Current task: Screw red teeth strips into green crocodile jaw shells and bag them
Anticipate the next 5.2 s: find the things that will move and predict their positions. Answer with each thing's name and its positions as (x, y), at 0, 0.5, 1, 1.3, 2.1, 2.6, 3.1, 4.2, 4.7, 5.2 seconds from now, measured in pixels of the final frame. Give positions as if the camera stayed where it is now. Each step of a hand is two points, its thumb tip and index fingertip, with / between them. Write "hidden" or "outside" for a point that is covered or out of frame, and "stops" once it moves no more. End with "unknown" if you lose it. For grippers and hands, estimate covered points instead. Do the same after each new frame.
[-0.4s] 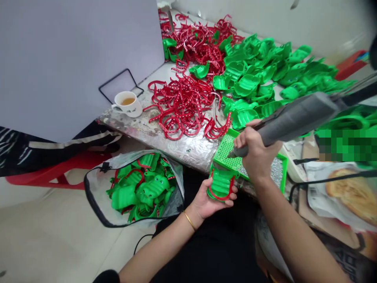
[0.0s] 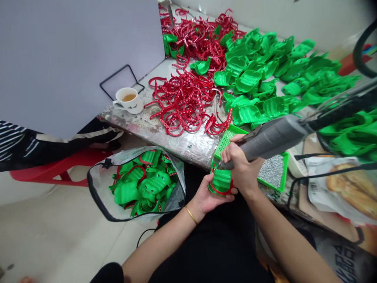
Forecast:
grey electric screwdriver: (268, 140) (264, 143) (269, 145) (296, 106) (270, 106) (281, 107) (305, 177) (308, 203) (376, 143) outside
green jaw shell with red teeth strip: (221, 180) (221, 181) (221, 181) (222, 178) (222, 178) (222, 181) (223, 178) (223, 178) (183, 168) (153, 161)
left hand: (215, 174)/(228, 177) (216, 175)/(226, 176) (216, 175)/(229, 176) (216, 173)/(235, 176) (216, 174)/(234, 177) (215, 173)/(235, 176) (217, 174)/(227, 174) (217, 174)/(231, 174) (183, 180)/(188, 171) (202, 167)/(200, 156)
right hand: (230, 143)/(233, 140) (227, 146)/(231, 144) (234, 144)/(238, 141) (261, 110)/(263, 109) (245, 109)/(247, 109) (253, 107)/(255, 107) (245, 175)/(248, 171) (243, 187)/(249, 185) (297, 143)/(305, 137) (311, 129)/(316, 125)

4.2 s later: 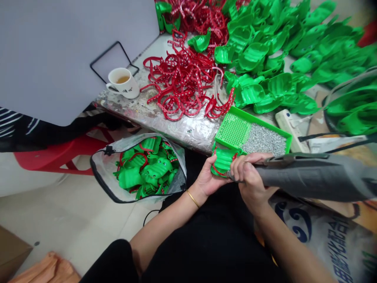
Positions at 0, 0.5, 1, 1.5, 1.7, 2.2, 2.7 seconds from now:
grey electric screwdriver: (309, 175) outside outside outside outside outside outside
green jaw shell with red teeth strip: (223, 161) (183, 152) (153, 148) stops
left hand: (217, 156)/(230, 156) (182, 163)/(188, 155) (200, 149)/(199, 139) (276, 150)/(277, 151) (281, 152)/(280, 151) (281, 153)/(278, 154) (280, 142)/(276, 146)
right hand: (242, 164)/(248, 163) (304, 113)/(312, 106) (321, 97)/(326, 93) (336, 105)/(333, 101) (351, 105)/(342, 103) (356, 112)/(347, 106) (352, 111)/(348, 105)

